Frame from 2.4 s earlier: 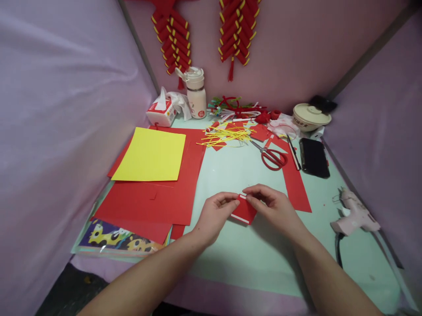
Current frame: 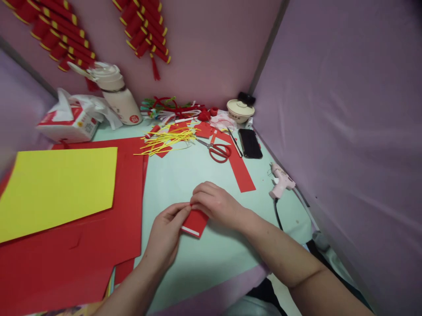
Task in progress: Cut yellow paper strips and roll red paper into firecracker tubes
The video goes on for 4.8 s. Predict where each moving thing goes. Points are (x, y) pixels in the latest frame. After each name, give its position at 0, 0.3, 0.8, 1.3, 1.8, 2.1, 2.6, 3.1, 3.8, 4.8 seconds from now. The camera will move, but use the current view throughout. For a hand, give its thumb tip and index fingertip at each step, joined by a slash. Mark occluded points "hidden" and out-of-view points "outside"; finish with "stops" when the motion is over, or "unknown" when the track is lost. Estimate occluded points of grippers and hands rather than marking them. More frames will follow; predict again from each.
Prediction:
small red paper rectangle: (195, 222) (194, 225) (193, 227) (194, 227) (193, 225) (190, 222) (194, 223) (187, 210) (191, 217) (187, 210)
thin yellow paper strip: hidden hidden hidden hidden hidden hidden hidden hidden (142, 156) (203, 159)
white tape backing strip: hidden hidden hidden hidden (200, 214) (195, 211) (195, 209) (212, 181) hidden hidden
white tape backing strip: (191, 231) (188, 235) (187, 237) (189, 237) (188, 237) (184, 235) (189, 235) (186, 222) (190, 229) (186, 223)
left hand: (195, 206)/(193, 205) (193, 208)/(194, 208) (190, 209)/(193, 210) (191, 209)/(195, 210) (190, 211)/(194, 211) (185, 207)/(188, 208) (190, 210)/(193, 209) (177, 203)/(178, 205) (183, 208)/(182, 209) (177, 204)/(178, 204)
right hand: (192, 205)/(192, 207) (194, 206)/(191, 209) (194, 207)/(189, 209) (194, 207)/(193, 209) (196, 206)/(198, 211) (196, 206)/(198, 211) (196, 205)/(193, 210) (218, 173)/(218, 176) (139, 154)/(138, 155) (206, 143)/(205, 141)

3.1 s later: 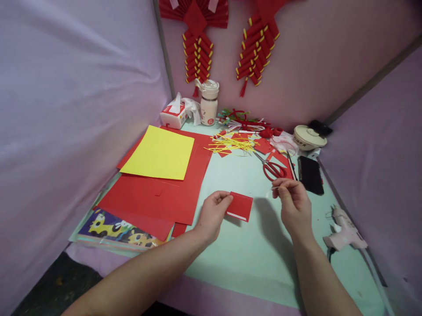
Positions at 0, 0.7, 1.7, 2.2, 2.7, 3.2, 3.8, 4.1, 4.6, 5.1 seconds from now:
thin yellow paper strip: hidden (209, 149) (273, 169) (253, 199) (257, 203) (254, 203) (255, 204) (255, 205) (256, 201) (262, 201)
left hand: (235, 196)/(232, 198) (236, 203)/(234, 203) (233, 197)/(232, 198) (234, 197)/(231, 197) (235, 198)/(235, 197) (235, 200)/(236, 200) (236, 201)/(237, 202) (236, 202)/(238, 204) (234, 199)/(235, 199) (235, 197)/(233, 197)
right hand: (280, 187)/(278, 189) (208, 147)/(206, 147) (283, 156)/(280, 154) (251, 197)/(248, 187) (245, 198)/(246, 188) (242, 199)/(249, 194) (243, 199)/(251, 197) (243, 200)/(252, 198) (247, 199)/(256, 192) (256, 199)/(261, 191)

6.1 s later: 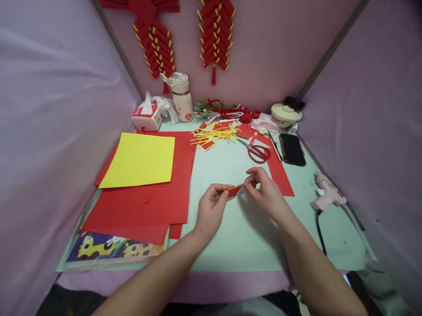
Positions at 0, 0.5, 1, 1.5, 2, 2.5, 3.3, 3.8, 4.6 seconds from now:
small red paper rectangle: (233, 191) (229, 195) (233, 198) (231, 199) (231, 199) (228, 201) (226, 197) stops
white tape backing strip: (231, 198) (227, 203) (232, 207) (229, 207) (232, 207) (227, 209) hidden hidden (227, 206)
right hand: (246, 183)/(247, 175) (246, 185)/(246, 175) (238, 191)/(239, 178) (240, 191)/(240, 178) (242, 193)/(241, 179) (242, 193)/(238, 184) (238, 191)/(237, 192) (237, 189)/(237, 192) (243, 182)/(234, 176)

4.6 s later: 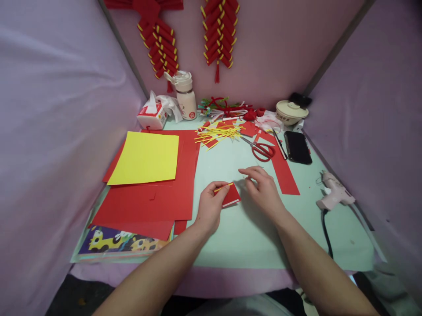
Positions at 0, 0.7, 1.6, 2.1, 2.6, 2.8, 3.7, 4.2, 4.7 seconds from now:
small red paper rectangle: (229, 195) (238, 192) (230, 178) (239, 198) (237, 198) (237, 202) (236, 206) (235, 207) (228, 192)
thin yellow paper strip: (249, 179) hidden hidden hidden hidden hidden hidden hidden (246, 189)
white tape backing strip: (231, 204) (240, 201) (239, 180) (240, 188) (234, 187) hidden hidden hidden (268, 170)
left hand: (230, 184)/(227, 185) (231, 184)/(232, 185) (231, 184)/(225, 183) (233, 187)/(232, 187) (234, 188)/(232, 188) (235, 190)/(234, 191) (234, 193)/(234, 198) (233, 193)/(234, 196) (219, 181)/(220, 185)
right hand: (247, 180)/(238, 174) (247, 181)/(248, 172) (243, 182)/(244, 173) (244, 192)/(237, 190) (239, 187)/(237, 189) (238, 189)/(235, 190) (239, 192)/(234, 194) (239, 192)/(236, 197) (270, 169)/(271, 173)

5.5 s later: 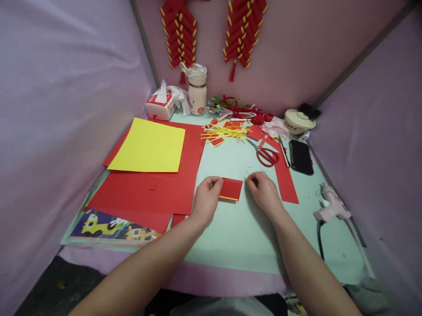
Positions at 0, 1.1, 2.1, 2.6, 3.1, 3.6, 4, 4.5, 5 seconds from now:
thin yellow paper strip: (247, 178) (246, 188) (246, 188) (246, 188) (245, 187) (242, 187) (245, 186) stops
left hand: (224, 180)/(223, 182) (231, 187)/(230, 187) (232, 188)/(231, 187) (233, 187)/(232, 188) (236, 187)/(233, 187) (228, 181)/(225, 183) (228, 180)/(223, 183) (227, 180)/(224, 183) (230, 181)/(227, 184)
right hand: (250, 180)/(249, 183) (239, 185)/(239, 189) (240, 187)/(240, 191) (240, 186)/(241, 191) (240, 185)/(242, 191) (244, 186)/(242, 189) (248, 186)/(248, 191) stops

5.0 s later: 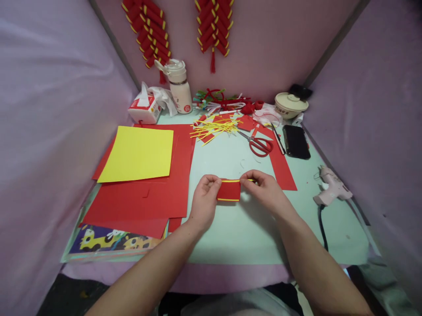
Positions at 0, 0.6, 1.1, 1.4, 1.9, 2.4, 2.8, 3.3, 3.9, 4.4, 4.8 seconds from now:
small red paper rectangle: (229, 190) (229, 194) (229, 196) (225, 193) (221, 193) (224, 194) (226, 191) (232, 197) (233, 194) (231, 188) (233, 182)
thin yellow paper strip: (239, 181) (236, 184) (234, 187) (235, 183) (234, 185) (237, 188) (249, 167) stops
left hand: (220, 178)/(218, 182) (230, 184)/(232, 186) (233, 188)/(229, 184) (229, 188)/(230, 189) (229, 189)/(231, 192) (230, 191)/(235, 195) (227, 181)/(226, 184) (232, 187)/(232, 189) (230, 185)/(229, 189) (222, 179)/(225, 182) (215, 178)/(223, 180)
right hand: (241, 180)/(240, 183) (239, 183)/(238, 186) (240, 187)/(237, 191) (237, 187)/(234, 183) (237, 185)/(236, 188) (239, 187)/(240, 191) (258, 165)/(257, 156) (236, 187)/(235, 188) (236, 184)/(237, 186) (244, 179)/(237, 178) (241, 180)/(242, 183)

